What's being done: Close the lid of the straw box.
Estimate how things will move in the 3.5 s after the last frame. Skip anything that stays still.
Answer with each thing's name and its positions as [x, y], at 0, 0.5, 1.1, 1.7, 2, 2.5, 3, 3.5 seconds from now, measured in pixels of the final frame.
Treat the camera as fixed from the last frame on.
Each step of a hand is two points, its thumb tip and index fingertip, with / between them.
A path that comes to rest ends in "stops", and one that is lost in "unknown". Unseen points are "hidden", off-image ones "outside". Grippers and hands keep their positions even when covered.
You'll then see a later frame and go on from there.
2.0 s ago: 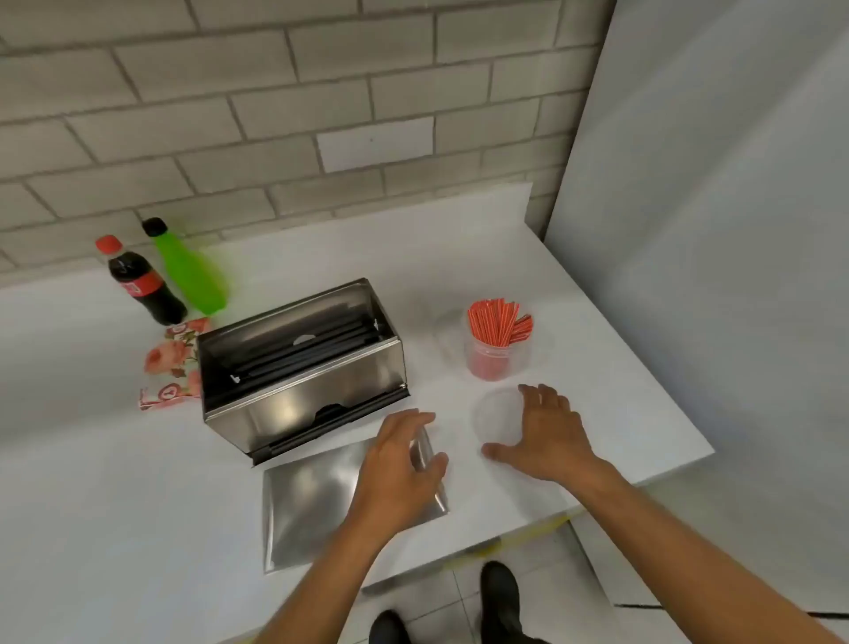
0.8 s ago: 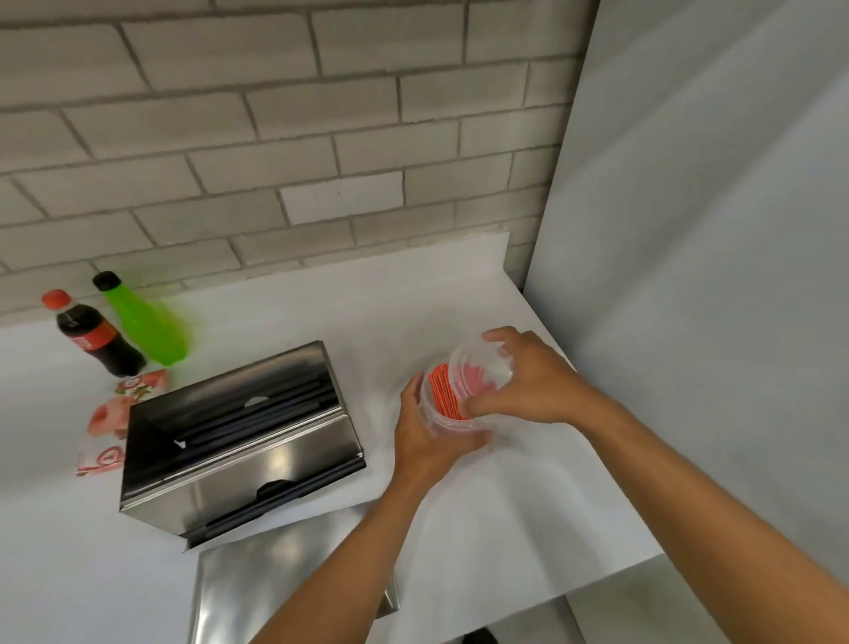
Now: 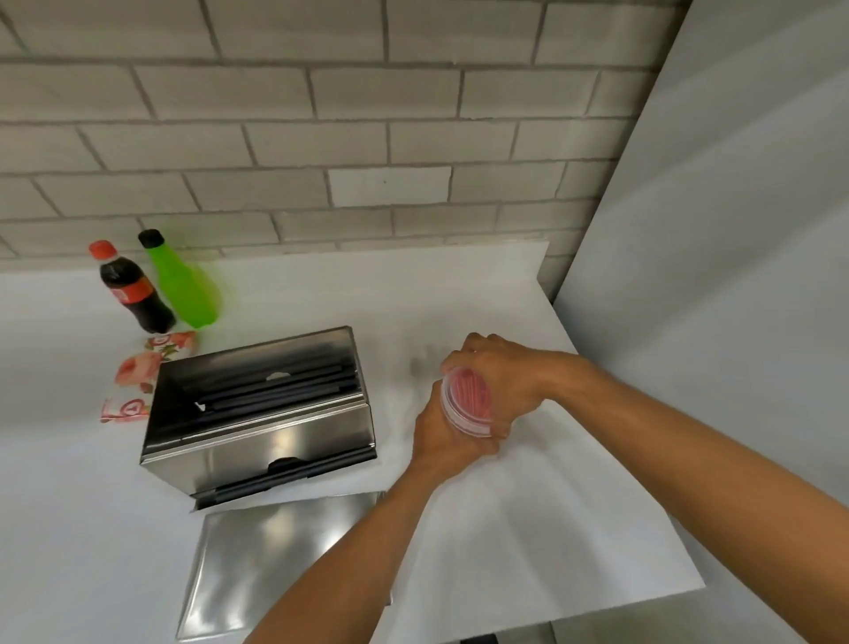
round clear plastic lid: [474, 397] [471, 391] [478, 400] [478, 403] [480, 404] [481, 405] [479, 404] [481, 379]
left hand: [503, 448]/[467, 381] [503, 445]/[466, 386] [497, 453]/[474, 391] [504, 455]/[473, 394] [495, 461]/[471, 401] [511, 456]/[479, 395] [511, 446]/[472, 386] [510, 444]/[482, 381]
right hand: [499, 441]/[444, 370] [465, 440]/[448, 356] [500, 450]/[440, 384] [501, 451]/[448, 375] [457, 441]/[467, 367] [502, 450]/[445, 380] [514, 445]/[446, 375] [486, 428]/[460, 361]

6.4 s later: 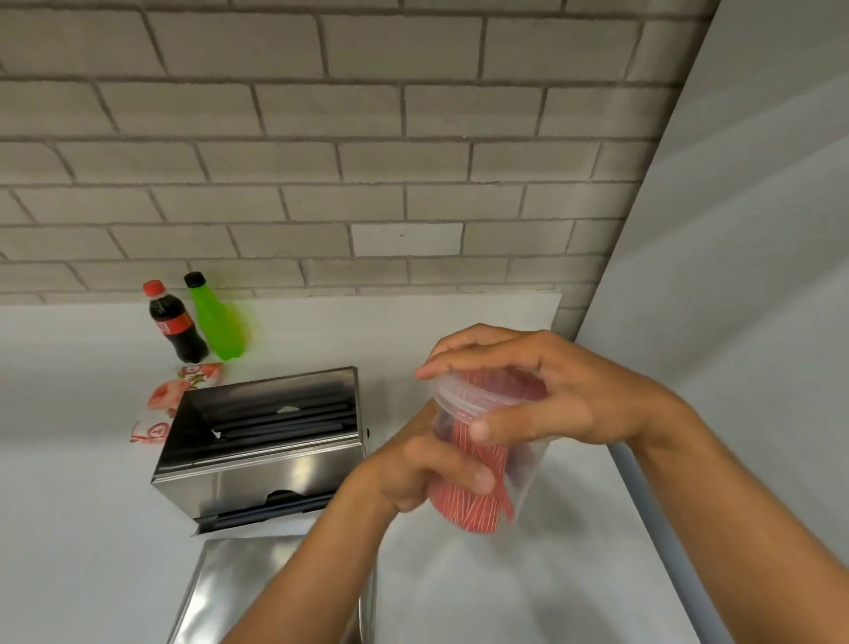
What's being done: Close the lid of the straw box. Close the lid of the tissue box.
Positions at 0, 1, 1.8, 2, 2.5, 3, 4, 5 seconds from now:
clear plastic tub of red straws: [483, 458] [489, 485] [478, 405] [477, 414] [470, 455] [468, 459] [470, 473] [470, 473]
round clear plastic lid: [487, 390] [487, 398] [485, 371] [484, 389] [477, 443] [474, 446] [484, 447] [484, 447]
rectangular steel lid: [272, 600] [272, 600] [272, 600] [272, 600] [272, 600] [272, 600] [272, 600] [260, 613]
left hand: [496, 489]/[533, 422] [492, 470]/[550, 377] [536, 437]/[480, 373] [533, 452]/[480, 386] [524, 495]/[480, 428] [523, 500]/[479, 434] [300, 560]/[299, 541] outside/[222, 526]
right hand: [469, 424]/[427, 373] [464, 427]/[413, 374] [445, 362]/[451, 332] [441, 409]/[462, 349] [468, 502]/[463, 403] [465, 504]/[460, 406] [354, 632]/[336, 525] outside/[334, 550]

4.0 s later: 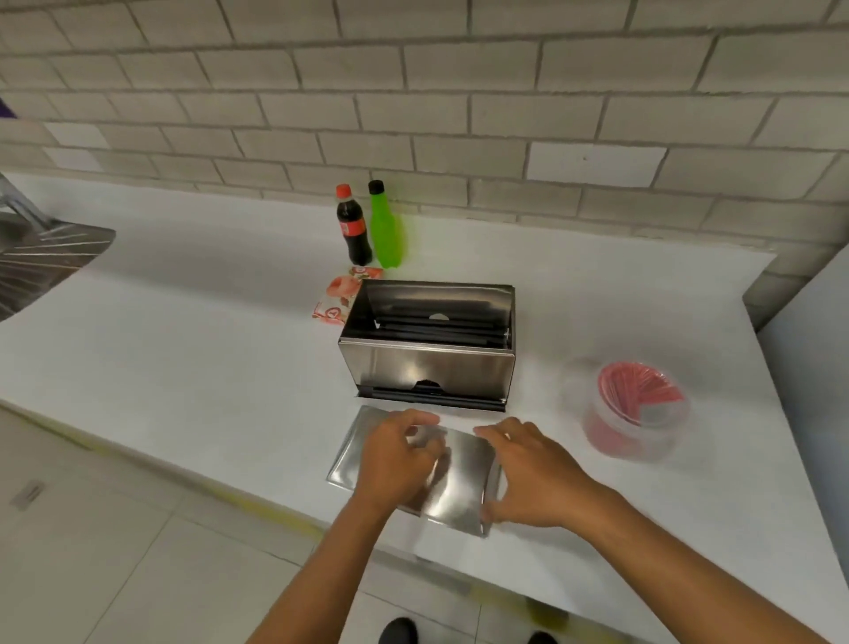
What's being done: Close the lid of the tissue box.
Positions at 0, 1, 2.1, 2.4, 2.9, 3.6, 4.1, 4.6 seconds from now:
rectangular steel lid: [419, 469] [400, 465] [406, 468] [406, 468] [404, 460] [394, 372] [419, 313] [420, 306]
left hand: [439, 439]/[439, 424] [378, 509]/[378, 395] [374, 518]/[386, 414] [375, 485]/[359, 406] [354, 447]/[346, 428] [339, 351]/[328, 334] [371, 291]/[353, 291] [373, 283]/[359, 295]
right hand: [479, 510]/[473, 421] [430, 531]/[465, 443] [440, 509]/[499, 433] [460, 497]/[494, 466] [465, 476]/[488, 453] [468, 378]/[513, 349] [478, 314]/[516, 303] [476, 310]/[506, 303]

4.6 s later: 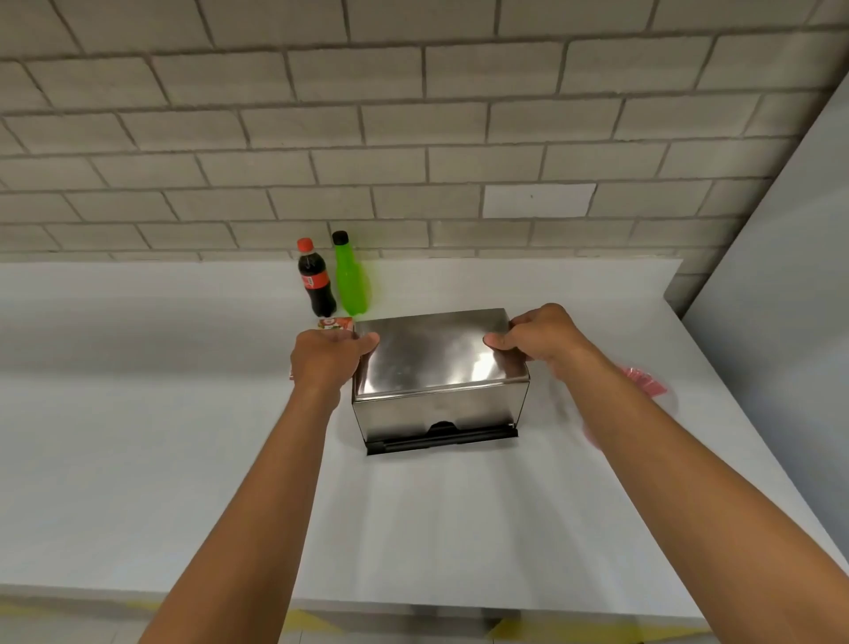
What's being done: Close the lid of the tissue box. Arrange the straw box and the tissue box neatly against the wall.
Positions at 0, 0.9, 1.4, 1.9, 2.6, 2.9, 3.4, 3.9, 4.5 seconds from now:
clear plastic tub of red straws: [639, 405] [639, 405] [639, 405] [639, 405] [639, 405] [639, 405] [633, 411] [622, 405] [601, 325]
round clear plastic lid: [646, 386] [646, 386] [646, 386] [646, 386] [646, 386] [646, 386] [640, 392] [629, 391] [601, 310]
left hand: [377, 335]/[364, 350] [372, 335]/[362, 341] [376, 332]/[369, 349] [400, 402]/[354, 353] [468, 388]/[435, 338] [596, 417]/[572, 352] [629, 437]/[600, 375] [625, 428]/[595, 376] [595, 343]/[582, 311]
right hand: [483, 344]/[510, 333] [481, 344]/[504, 340] [483, 340]/[502, 341] [487, 395]/[506, 354] [554, 384]/[582, 342] [624, 393]/[660, 347] [635, 420]/[649, 378] [624, 434]/[641, 380] [610, 345]/[617, 306]

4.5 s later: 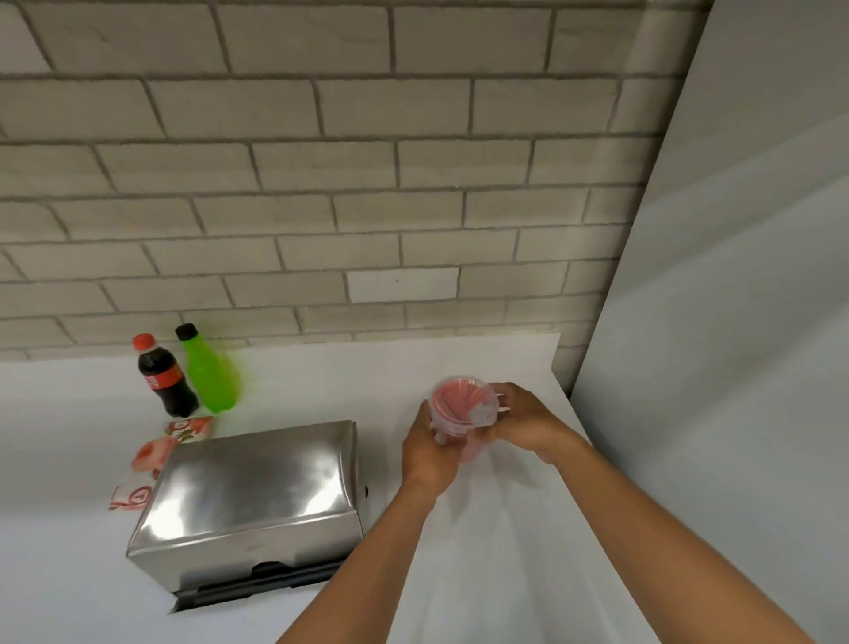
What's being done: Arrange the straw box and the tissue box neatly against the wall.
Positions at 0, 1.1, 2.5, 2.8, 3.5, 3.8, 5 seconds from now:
clear plastic tub of red straws: [464, 418] [454, 383] stops
round clear plastic lid: [464, 401] [453, 366] stops
rectangular steel lid: [249, 483] [249, 483] [249, 483] [260, 480] [301, 448] [318, 420] [339, 365]
steel dispenser box: [256, 536] [256, 536] [256, 536] [254, 538] [298, 499] [314, 465] [335, 404]
left hand: [463, 437]/[447, 402] [459, 392]/[428, 366] [185, 569]/[133, 446] [211, 593]/[163, 481] [256, 544]/[230, 498] [275, 507]/[251, 471] [296, 436]/[285, 407]
right hand: [471, 442]/[478, 396] [457, 409]/[474, 356] [297, 563]/[367, 436] [299, 587]/[340, 488] [336, 535]/[359, 496] [350, 499]/[370, 463] [367, 432]/[387, 400]

